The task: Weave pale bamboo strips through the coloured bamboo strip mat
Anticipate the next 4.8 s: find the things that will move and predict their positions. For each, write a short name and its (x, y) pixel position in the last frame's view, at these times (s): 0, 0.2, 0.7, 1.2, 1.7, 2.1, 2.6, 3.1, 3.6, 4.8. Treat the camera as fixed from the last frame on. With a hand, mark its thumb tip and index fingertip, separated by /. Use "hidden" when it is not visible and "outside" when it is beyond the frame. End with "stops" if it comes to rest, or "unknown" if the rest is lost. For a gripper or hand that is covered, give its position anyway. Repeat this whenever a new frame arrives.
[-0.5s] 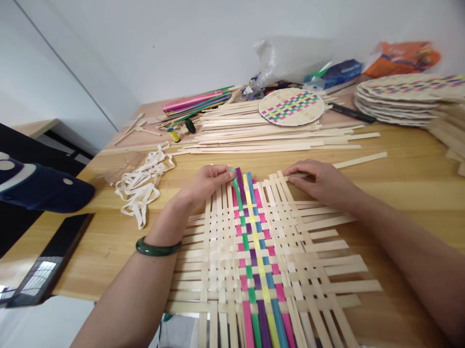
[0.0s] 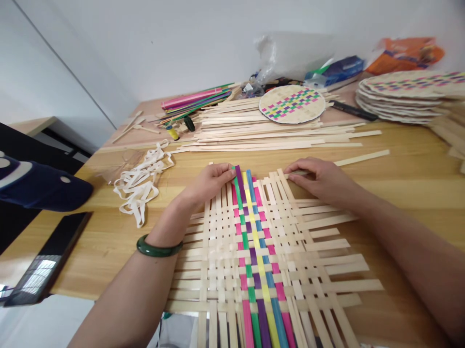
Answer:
left hand: (242, 172)/(238, 181) (243, 173)/(239, 181) (237, 167)/(245, 169) (230, 173)/(238, 173) (230, 172)/(234, 173) (228, 171)/(232, 172) (227, 167)/(233, 167) (227, 175)/(233, 174) (227, 172)/(235, 172) (228, 170)/(230, 169)

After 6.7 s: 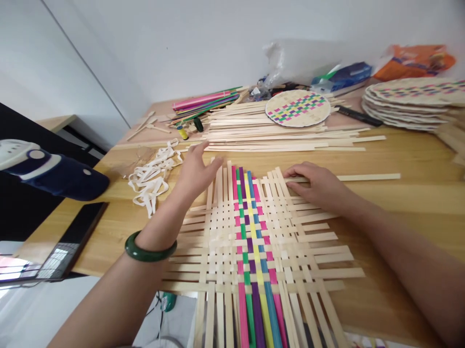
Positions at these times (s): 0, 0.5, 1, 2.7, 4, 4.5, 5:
woven bamboo mat with coloured stripes: (256, 249) (252, 248) hidden (260, 246) (266, 248) stops
pale bamboo weaving strip: (304, 179) (302, 179) (306, 175) (311, 172) stops
left hand: (222, 160)/(212, 146) (223, 176)/(214, 171) unknown
right hand: (288, 183)/(283, 180) (287, 181)/(282, 179) (290, 178)/(285, 175) (302, 175)/(297, 177) (307, 174)/(302, 176) (309, 174)/(305, 175) (312, 173)/(307, 175)

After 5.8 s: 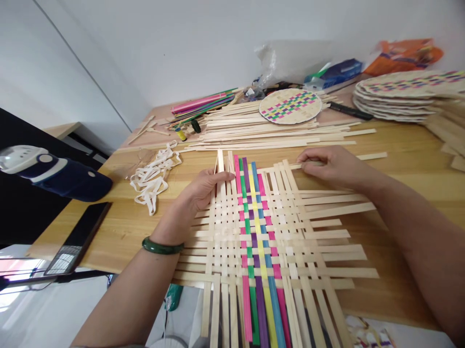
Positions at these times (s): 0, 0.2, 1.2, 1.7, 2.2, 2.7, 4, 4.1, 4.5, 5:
left hand: (236, 179)/(234, 176) (234, 179)/(231, 178) (233, 175)/(232, 175) (231, 176)/(231, 171) (231, 177)/(234, 176) (230, 178)/(232, 175) (229, 176)/(231, 168) (229, 176)/(231, 168) (224, 170)/(227, 170) (221, 169)/(225, 168)
right hand: (305, 167)/(301, 169) (304, 167)/(301, 169) (302, 167)/(298, 171) (296, 169)/(292, 170) (296, 168)/(291, 169) (295, 170)/(287, 169) (294, 169)/(287, 169) (295, 171)/(287, 167) (299, 169)/(294, 169) (297, 170)/(292, 170)

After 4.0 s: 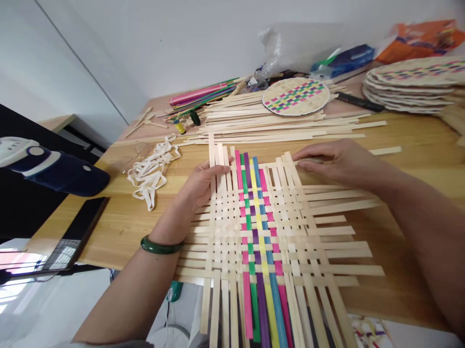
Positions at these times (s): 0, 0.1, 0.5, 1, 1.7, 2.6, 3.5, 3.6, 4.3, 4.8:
woven bamboo mat with coloured stripes: (261, 236) (261, 236) (261, 237) (262, 237) (259, 232) (259, 230) (258, 230) (255, 224) (262, 233) (258, 234)
pale bamboo weaving strip: (306, 160) (307, 162) (309, 162) (308, 163) (305, 161) (287, 162) (274, 165) (275, 164) (270, 167) (271, 168)
left hand: (231, 171)/(232, 162) (230, 171)/(232, 162) (225, 164)/(228, 164) (222, 163)/(226, 162) (224, 171)/(220, 164) (214, 164)/(216, 162) (212, 168)/(200, 149) (215, 177)/(207, 155) (252, 218)/(239, 192) (269, 196)/(271, 181)
right hand: (300, 163)/(291, 163) (301, 165)/(291, 161) (304, 163)/(298, 164) (302, 165)/(297, 164) (301, 162)/(299, 165) (294, 161)/(288, 161) (299, 166)/(293, 163) (301, 165)/(293, 164) (293, 168)/(285, 169) (291, 168)/(285, 170)

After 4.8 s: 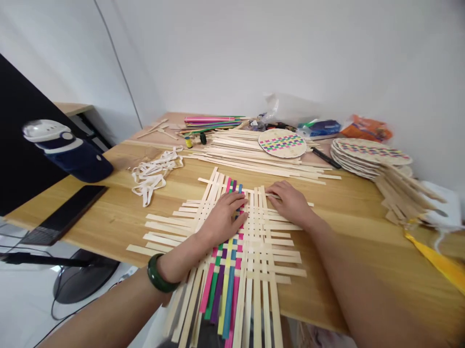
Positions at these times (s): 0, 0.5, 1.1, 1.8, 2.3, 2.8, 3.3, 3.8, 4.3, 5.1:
woven bamboo mat with coloured stripes: (232, 242) (230, 241) (230, 231) (230, 233) (230, 233) (231, 227) (234, 230) (234, 230) (234, 232) (232, 235)
left hand: (247, 214)/(251, 202) (248, 218)/(252, 204) (242, 196)/(246, 187) (249, 204)/(240, 184) (251, 206)/(237, 190) (228, 186)/(224, 178) (238, 209)/(232, 184) (242, 208)/(231, 186) (243, 209)/(231, 189) (248, 207)/(239, 183)
right hand: (269, 196)/(264, 196) (269, 194)/(265, 196) (270, 197)/(266, 196) (270, 196)/(265, 195) (271, 198)/(267, 199) (273, 198)/(269, 197) (275, 195)/(273, 196) (275, 195)/(272, 197) (275, 196)/(274, 197) (274, 193)/(271, 189)

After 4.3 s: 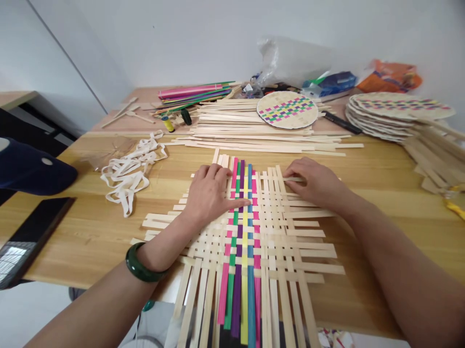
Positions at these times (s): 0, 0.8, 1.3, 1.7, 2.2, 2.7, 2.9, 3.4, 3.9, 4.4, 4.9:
woven bamboo mat with coloured stripes: (246, 233) (243, 236) (245, 235) (247, 233) (245, 247) (245, 246) (245, 246) (245, 248) (245, 247) (246, 252) (245, 252)
pale bamboo weaving strip: (260, 180) (260, 177) (258, 178) (255, 182) (250, 197) (248, 197) (248, 197) (248, 197) (249, 200) (252, 202) (253, 206)
left hand: (251, 202)/(232, 178) (258, 200)/(242, 170) (266, 204)/(250, 173) (264, 204)/(248, 181) (243, 210)/(231, 194) (247, 214)/(229, 194) (247, 213)/(229, 194) (250, 212)/(230, 194) (250, 211)/(231, 200) (226, 208)/(222, 197) (238, 226)/(221, 206)
right hand: (289, 180)/(286, 181) (287, 176)/(282, 172) (262, 185)/(266, 177) (265, 184)/(263, 181) (262, 194)/(259, 192) (263, 196)/(258, 193) (264, 199)/(253, 185) (262, 200)/(248, 186) (264, 202)/(247, 191) (283, 198)/(269, 191) (278, 208)/(268, 197)

